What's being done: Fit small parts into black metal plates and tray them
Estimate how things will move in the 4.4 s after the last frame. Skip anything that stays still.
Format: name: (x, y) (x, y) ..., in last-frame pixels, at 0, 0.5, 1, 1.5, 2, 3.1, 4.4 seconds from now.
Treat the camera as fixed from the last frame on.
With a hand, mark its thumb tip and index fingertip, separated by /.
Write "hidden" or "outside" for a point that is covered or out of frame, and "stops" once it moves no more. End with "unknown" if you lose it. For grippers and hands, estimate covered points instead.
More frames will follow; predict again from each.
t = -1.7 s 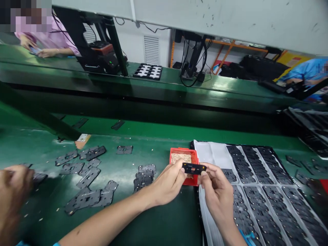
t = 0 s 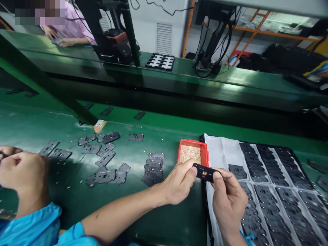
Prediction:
black metal plate: (206, 173) (203, 177) (201, 178) (157, 193) hidden hidden hidden
stack of black metal plates: (154, 169) (154, 169) (154, 169) (154, 169) (153, 175) (150, 187) (248, 196)
left hand: (198, 165)/(192, 178) (195, 164)/(190, 177) (191, 169)/(187, 184) (151, 191)/(153, 191) (150, 188)/(147, 169) (147, 190)/(152, 175) (255, 188)/(254, 187)
right hand: (215, 173)/(211, 173) (211, 181)/(208, 178) (210, 175)/(204, 178) (176, 199)/(175, 196) (154, 172)/(151, 156) (157, 192)/(144, 181) (264, 193)/(249, 177)

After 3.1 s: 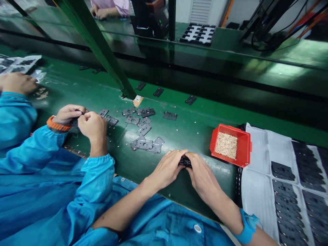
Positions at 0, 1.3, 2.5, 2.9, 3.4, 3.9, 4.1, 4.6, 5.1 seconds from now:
stack of black metal plates: (185, 161) (304, 196) outside (326, 193) (326, 190) (318, 185) (311, 180) (313, 180) (310, 173)
left hand: (182, 164)/(188, 152) (324, 192)/(319, 191) outside/(327, 175) (281, 166)/(283, 159) (284, 165)/(283, 158) (297, 161)/(293, 157) (283, 161)/(287, 155) (294, 157)/(294, 155) (313, 165)/(307, 161)
right hand: (191, 167)/(181, 155) outside/(314, 179) outside outside outside outside outside outside outside

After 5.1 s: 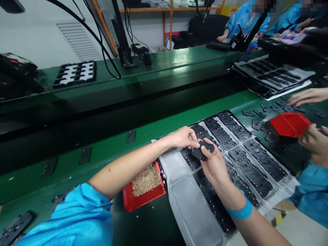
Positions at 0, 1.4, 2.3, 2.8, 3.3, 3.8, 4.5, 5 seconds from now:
stack of black metal plates: (203, 150) (203, 151) (204, 149) (199, 146) (195, 144) (186, 145) stops
black metal plate: hidden hidden hidden hidden hidden (169, 127) (165, 132) (166, 136)
left hand: (200, 145)/(196, 145) (188, 147)/(185, 141) (185, 145)/(182, 138) (187, 139)/(183, 137) (192, 139)/(187, 139) (172, 127)/(168, 127) (167, 132)/(164, 131) (171, 137)/(165, 134)
right hand: (201, 144)/(206, 139) (204, 151)/(205, 141) (204, 149)/(207, 139) (196, 139)/(201, 135) (197, 140)/(200, 133) (179, 170)/(180, 149) (182, 170)/(184, 149) (192, 177)/(190, 159)

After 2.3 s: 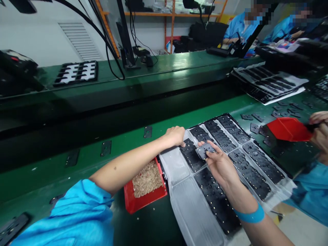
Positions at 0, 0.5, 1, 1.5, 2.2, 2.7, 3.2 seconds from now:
stack of black metal plates: (205, 150) (199, 148) (196, 146) (186, 147) stops
black metal plate: hidden hidden hidden (171, 128) (167, 133) (168, 137) (172, 167)
left hand: (186, 147)/(183, 140) (189, 140)/(184, 138) (194, 140)/(189, 141) (174, 129)/(170, 128) (169, 133)/(166, 132) (173, 138)/(167, 135) (173, 167)/(169, 163)
right hand: (205, 150)/(208, 141) (198, 141)/(203, 136) (198, 142)/(201, 135) (180, 172)/(181, 150) (183, 172)/(186, 150) (193, 179)/(191, 160) (195, 177)/(193, 159)

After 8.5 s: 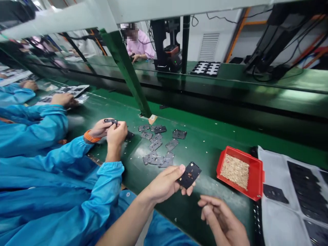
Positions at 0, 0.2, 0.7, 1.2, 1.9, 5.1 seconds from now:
black metal plate: (189, 175) (205, 183) (216, 191) (218, 197) (233, 193) (246, 172)
left hand: (186, 164)/(195, 183) (203, 169)/(209, 192) (220, 186)/(214, 204) (221, 187)/(211, 203) (236, 185)/(228, 198) (238, 171)/(241, 174)
right hand: (208, 208)/(203, 199) (221, 196)/(219, 184) (228, 194)/(226, 189) (230, 200)/(226, 196) (248, 201)/(242, 194) (253, 178)/(256, 168)

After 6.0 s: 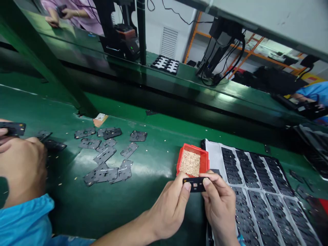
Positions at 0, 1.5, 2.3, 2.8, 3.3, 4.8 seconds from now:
black metal plate: (195, 184) (207, 184) (205, 194) (197, 191) (189, 188) (191, 155)
left hand: (191, 182)/(193, 194) (200, 173)/(195, 186) (197, 178)/(191, 194) (190, 183)/(190, 196) (180, 177)/(180, 193) (183, 154)/(182, 157)
right hand: (202, 178)/(199, 177) (214, 187)/(213, 182) (210, 198)/(209, 191) (205, 190)/(204, 185) (196, 189)/(194, 185) unknown

